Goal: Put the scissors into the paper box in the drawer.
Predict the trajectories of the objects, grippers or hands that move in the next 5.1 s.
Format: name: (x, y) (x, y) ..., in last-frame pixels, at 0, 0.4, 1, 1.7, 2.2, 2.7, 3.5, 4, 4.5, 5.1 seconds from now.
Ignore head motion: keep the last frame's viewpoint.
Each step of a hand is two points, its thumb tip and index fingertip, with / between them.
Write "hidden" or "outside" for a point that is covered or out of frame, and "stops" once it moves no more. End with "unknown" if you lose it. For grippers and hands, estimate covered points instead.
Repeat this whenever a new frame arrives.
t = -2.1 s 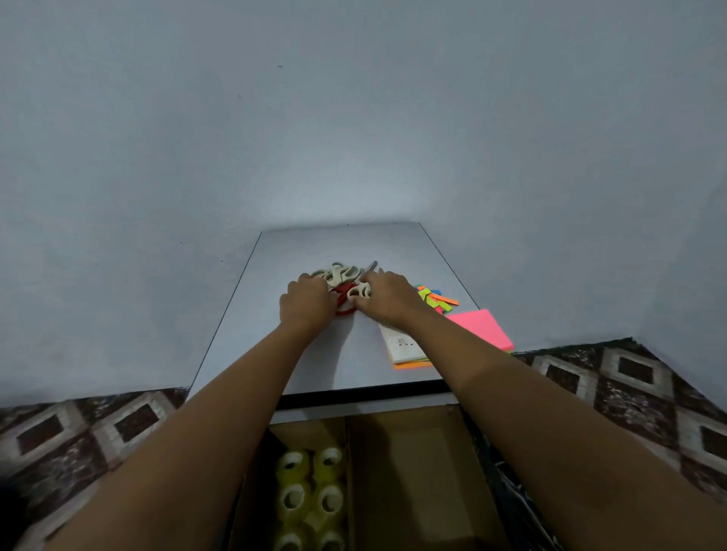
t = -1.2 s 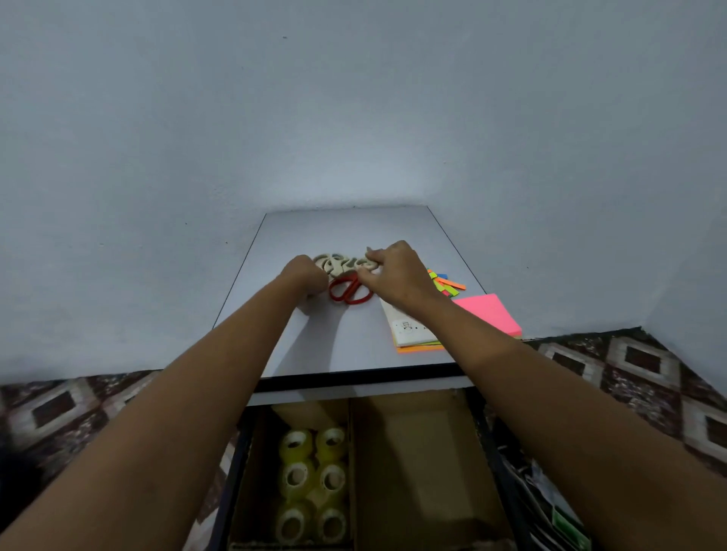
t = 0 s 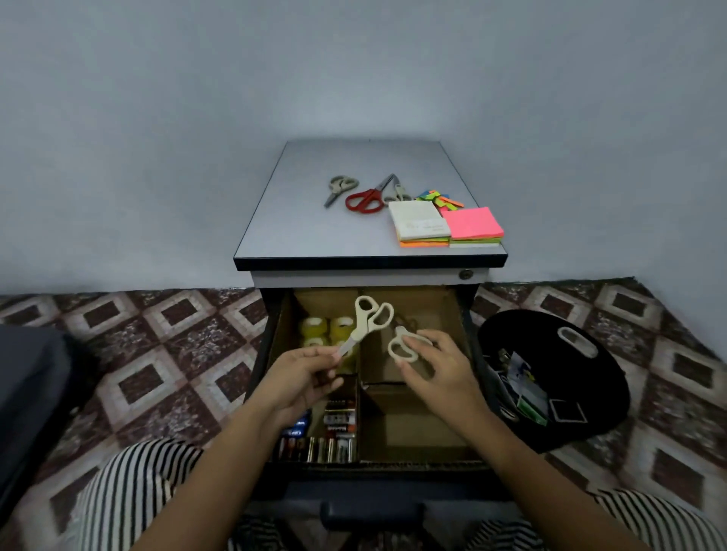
white-handled scissors: (406, 343) (385, 350) (376, 374) stops
white-handled scissors: (363, 325) (347, 333) (350, 333) (394, 320) (391, 345) (390, 358) stops
left hand: (340, 358)/(349, 353) (329, 367)/(336, 361) (330, 366)/(337, 361) (388, 352)/(390, 349) (364, 363)/(358, 341) (363, 360)/(356, 337) (359, 262)/(364, 245) (328, 190)/(325, 188) (327, 195)/(325, 199) (328, 196)/(322, 197)
right hand: (399, 361)/(401, 335) (374, 355)/(379, 337) (375, 365)/(388, 388) (390, 336)/(387, 333) (397, 359)/(397, 358) (400, 369)/(400, 373) (384, 245)/(380, 243) (404, 190)/(409, 196) (393, 190)/(399, 188) (388, 165)/(401, 170)

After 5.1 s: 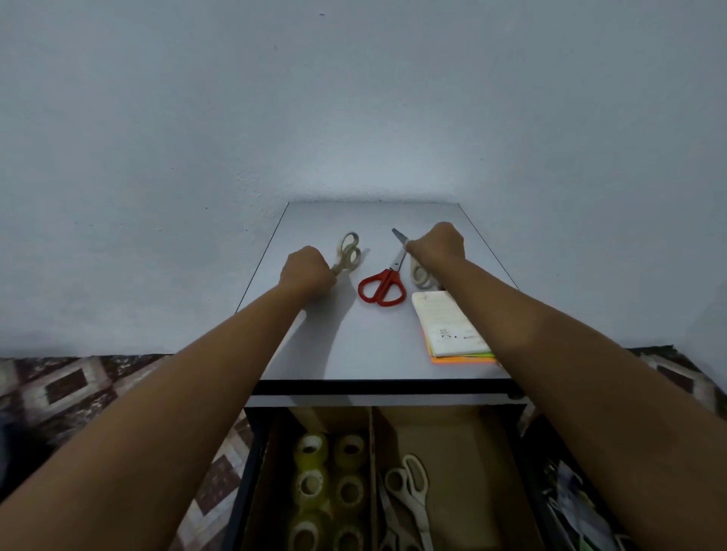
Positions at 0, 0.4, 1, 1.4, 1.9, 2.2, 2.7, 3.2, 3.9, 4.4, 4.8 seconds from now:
white-handled scissors: (416, 260) (442, 269) (468, 523) (451, 520) (452, 521) (458, 530) stops
white-handled scissors: (344, 257) (361, 264) (376, 465) (383, 482) (394, 477) (407, 481) (465, 470) (471, 483) (478, 495) (479, 508) (479, 508)
left hand: (333, 275)/(326, 275) (361, 291)/(355, 295) (377, 506)/(373, 513) (381, 523)/(378, 524) (391, 519)/(390, 516) (404, 516)/(404, 516) (471, 513)/(467, 518) (450, 466)/(446, 466) (451, 461)/(446, 471) (449, 453)/(446, 452) (433, 409)/(437, 397)
right hand: (408, 239)/(426, 248) (427, 248)/(430, 257) (456, 491)/(470, 496) (452, 485)/(468, 509) (447, 486)/(465, 509) (457, 483)/(462, 504) (474, 447)/(465, 438) (484, 454)/(497, 478) (483, 457)/(474, 445) (463, 459)/(458, 451) (433, 414)/(426, 408)

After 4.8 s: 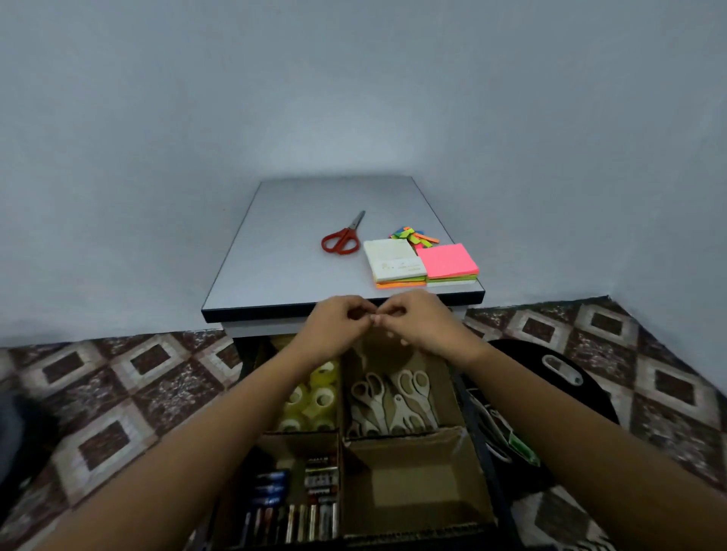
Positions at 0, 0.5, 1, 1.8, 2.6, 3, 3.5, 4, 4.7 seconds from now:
red-handled scissors: (345, 235) (344, 235) (343, 235) (303, 278) (301, 342) (353, 364) (395, 379) (386, 396) (380, 411)
left hand: (374, 313)/(378, 308) (331, 243)/(328, 237) (328, 252)/(328, 254) (289, 302)/(285, 296) (272, 389)/(271, 387) (311, 396)/(314, 378) (364, 404)/(360, 401) (356, 412)/(355, 408) (376, 353)/(380, 341)
right hand: (372, 314)/(369, 314) (350, 238)/(352, 237) (351, 247)/(343, 253) (304, 297)/(303, 292) (319, 305)/(316, 310) (399, 325)/(397, 321) (423, 338)/(420, 340) (406, 371)/(403, 370) (393, 340)/(391, 342)

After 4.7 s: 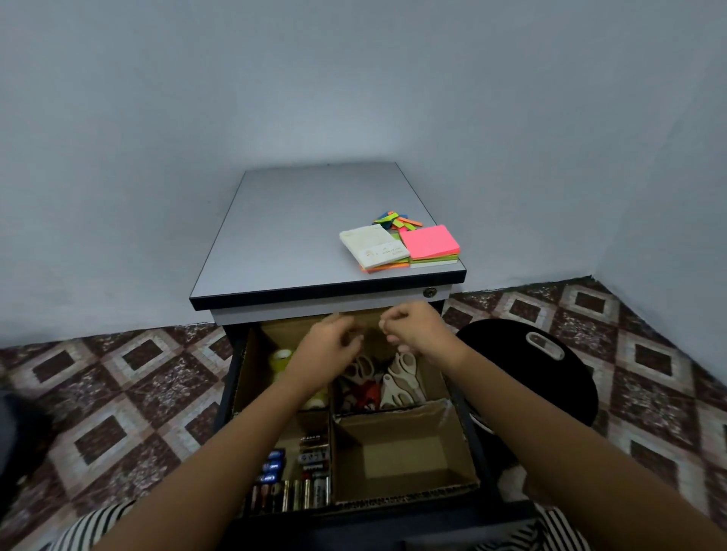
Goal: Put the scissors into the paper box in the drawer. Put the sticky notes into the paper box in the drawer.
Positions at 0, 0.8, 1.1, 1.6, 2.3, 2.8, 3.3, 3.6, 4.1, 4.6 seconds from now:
white lined sticky note pad: (374, 247) (367, 245) (372, 248) (366, 244) (356, 300) (375, 440) (378, 456) (381, 467) (382, 469) (394, 478)
pink sticky note pad: (429, 242) (429, 242) (421, 239) (426, 243) (444, 260) (437, 365) (422, 375) (420, 375) (413, 376) (409, 379)
left hand: (364, 334)/(367, 323) (362, 264)/(350, 258) (364, 265)/(350, 259) (350, 258)/(348, 252) (326, 308)/(335, 297) (351, 423)/(365, 417) (373, 433)/(385, 430) (359, 443)/(357, 461) (365, 447)/(387, 443) (395, 468)/(427, 456)
right hand: (380, 321)/(378, 322) (385, 268)/(378, 258) (422, 231)/(426, 227) (442, 242)/(453, 244) (466, 251)/(466, 250) (453, 353)/(451, 343) (434, 360)/(431, 354) (431, 359)/(430, 354) (423, 360)/(421, 354) (420, 363)/(418, 357)

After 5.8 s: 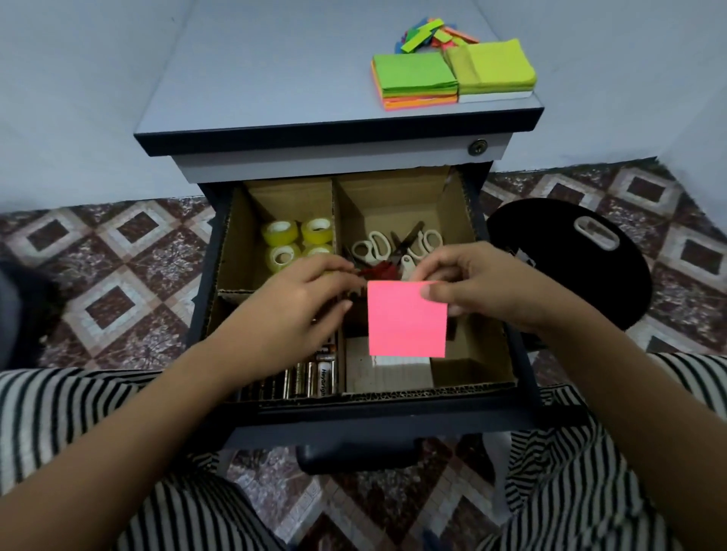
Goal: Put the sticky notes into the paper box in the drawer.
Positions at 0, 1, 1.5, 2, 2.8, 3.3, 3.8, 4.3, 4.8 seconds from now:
pink sticky note pad: (407, 319) (377, 361) stops
green sticky note pad: (415, 72) (415, 72) (415, 72) (415, 72) (420, 73) (415, 78) (410, 53) (326, 226) (342, 259)
yellow sticky note pad: (491, 65) (491, 65) (491, 65) (491, 65) (488, 62) (491, 61) (503, 20) (449, 231) (442, 357)
left hand: (351, 303)/(360, 283) (345, 295)/(336, 251) (347, 294)/(335, 257) (344, 285)/(342, 257) (403, 34)/(368, 81) (412, 67)/(371, 78) (386, 40)/(371, 35) (304, 225)/(292, 217) (323, 257)/(313, 249)
right hand: (420, 291)/(410, 289) (387, 334)/(369, 337) (392, 339)/(372, 350) (376, 311)/(364, 306) (487, 55)/(517, 66) (492, 65)/(524, 73) (532, 14)/(543, 12) (470, 209)/(458, 191) (450, 329)/(434, 330)

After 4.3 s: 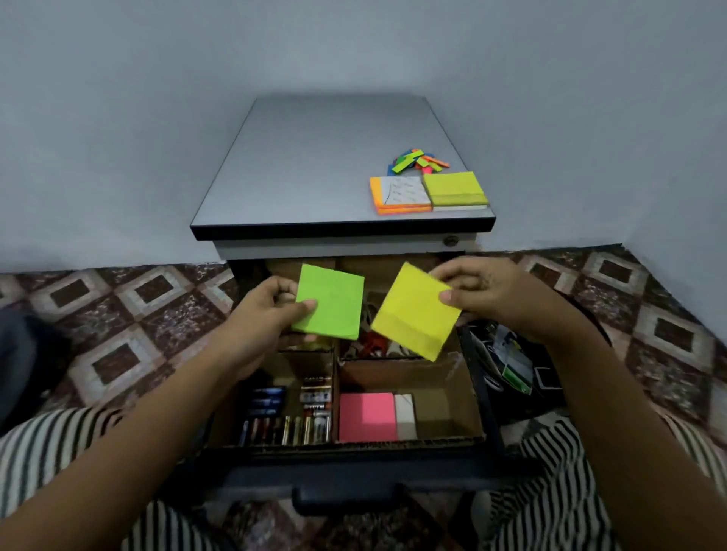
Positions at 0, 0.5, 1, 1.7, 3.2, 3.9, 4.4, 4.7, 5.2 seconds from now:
green sticky note pad: (329, 302) (339, 328) (347, 332) (352, 334) (367, 417) (367, 424) stops
yellow sticky note pad: (417, 311) (422, 416) (422, 418) (422, 420) (414, 427) stops
left hand: (313, 301)/(304, 295) (325, 326)/(318, 319) (333, 328)/(324, 323) (338, 331)/(331, 325) (341, 351)/(336, 321) (340, 353)/(337, 319) (338, 352)/(337, 317) (353, 324)/(350, 290) (384, 181)/(368, 188)
right hand: (437, 294)/(427, 281) (429, 392)/(416, 393) (429, 376)/(422, 388) (424, 395)/(416, 395) (379, 390)/(375, 389) (381, 409)/(374, 396) (381, 399)/(373, 397) (395, 303)/(385, 284) (458, 185)/(479, 188)

